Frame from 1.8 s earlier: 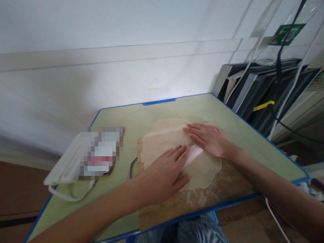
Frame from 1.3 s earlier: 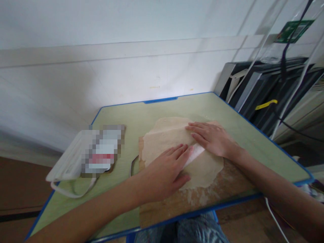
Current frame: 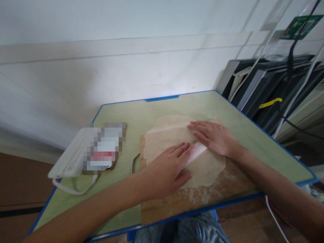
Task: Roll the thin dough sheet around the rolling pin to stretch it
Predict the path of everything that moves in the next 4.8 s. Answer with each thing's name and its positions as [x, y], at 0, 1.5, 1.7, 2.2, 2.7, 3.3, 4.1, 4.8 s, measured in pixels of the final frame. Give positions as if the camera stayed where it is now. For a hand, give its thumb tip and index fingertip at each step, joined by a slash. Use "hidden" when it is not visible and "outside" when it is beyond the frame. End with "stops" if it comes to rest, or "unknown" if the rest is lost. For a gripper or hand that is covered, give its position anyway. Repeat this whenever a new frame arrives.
floured rolling pin: [194, 153] [194, 152] [195, 152] [196, 153] [200, 160] [196, 157] [200, 159] [193, 151]
left hand: [191, 177]/[195, 148] [190, 176]/[195, 148] [190, 175]/[196, 148] [191, 179]/[197, 150] [198, 192]/[205, 159] [196, 181]/[193, 149] [200, 190]/[203, 158] [190, 170]/[186, 144]
right hand: [194, 132]/[188, 127] [195, 132]/[189, 127] [195, 132]/[189, 127] [197, 133]/[189, 127] [208, 146]/[199, 135] [200, 139]/[192, 130] [207, 148]/[198, 133] [196, 136]/[190, 128]

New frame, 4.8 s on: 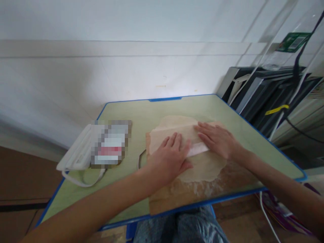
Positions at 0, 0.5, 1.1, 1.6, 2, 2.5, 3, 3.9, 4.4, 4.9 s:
floured rolling pin: [195, 149] [188, 142] [194, 149] [200, 160] [194, 151] [196, 151] [196, 155] [195, 166] [196, 161] [194, 159]
left hand: [193, 167]/[189, 142] [188, 151]/[179, 134] [192, 160]/[185, 138] [199, 174]/[188, 145] [191, 154]/[182, 137] [190, 149]/[181, 134] [191, 157]/[183, 137] [195, 176]/[190, 147] [195, 162]/[187, 140] [194, 153]/[185, 137]
right hand: [199, 135]/[192, 127] [188, 124]/[187, 115] [202, 135]/[199, 126] [210, 159]/[211, 141] [206, 148]/[204, 134] [207, 149]/[206, 135] [209, 155]/[206, 140] [211, 170]/[208, 150] [208, 155]/[204, 143] [207, 153]/[203, 139]

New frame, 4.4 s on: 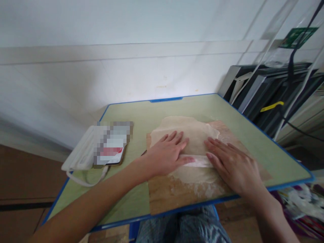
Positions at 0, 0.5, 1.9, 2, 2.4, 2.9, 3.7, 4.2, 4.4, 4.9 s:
floured rolling pin: [196, 161] [195, 159] [196, 162] [196, 166] [196, 163] [198, 169] stops
left hand: [195, 162]/[188, 140] [194, 153]/[186, 137] [196, 161]/[189, 140] [201, 175]/[193, 145] [196, 161]/[188, 139] [200, 178]/[193, 152] [200, 178]/[192, 154] [199, 178]/[191, 154] [197, 180]/[191, 155] [196, 180]/[191, 155]
right hand: [209, 155]/[205, 143] [208, 153]/[203, 139] [209, 151]/[204, 143] [212, 160]/[206, 150] [209, 151]/[203, 145] [213, 164]/[206, 153] [212, 160]/[204, 151] stops

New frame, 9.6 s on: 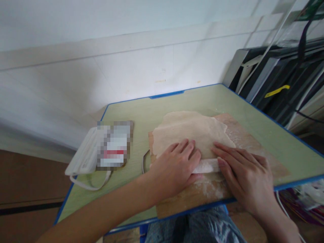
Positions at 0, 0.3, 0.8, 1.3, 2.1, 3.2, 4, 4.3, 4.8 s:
floured rolling pin: [205, 166] [205, 166] [204, 166] [205, 166] [205, 167] [202, 164] [201, 164] [197, 153] [191, 143]
left hand: [202, 178]/[197, 155] [202, 177]/[197, 155] [201, 177]/[197, 155] [202, 177]/[197, 155] [202, 178]/[197, 155] [207, 172]/[194, 146] [203, 172]/[193, 145] [201, 165]/[191, 142] [194, 158]/[189, 133]
right hand: [220, 160]/[212, 150] [220, 160]/[213, 151] [220, 160]/[212, 150] [220, 159]/[212, 150] [220, 160]/[213, 151] [217, 158]/[211, 143] [216, 158]/[209, 143] [201, 136]/[193, 128] [181, 125]/[177, 123]

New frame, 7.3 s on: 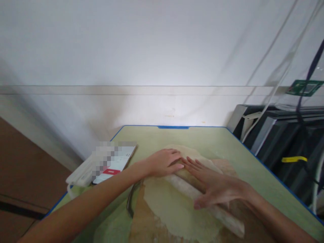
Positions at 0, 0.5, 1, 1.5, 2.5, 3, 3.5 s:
floured rolling pin: [196, 196] [197, 197] [198, 187] [196, 183] [193, 176] [194, 181] [192, 175]
left hand: [183, 168]/[182, 160] [184, 166]/[181, 158] [185, 150]/[180, 151] [179, 152]/[177, 156] [184, 157]/[182, 156] [189, 164]/[187, 162] [186, 152]/[184, 157]
right hand: [194, 214]/[182, 162] [189, 216]/[176, 169] unknown

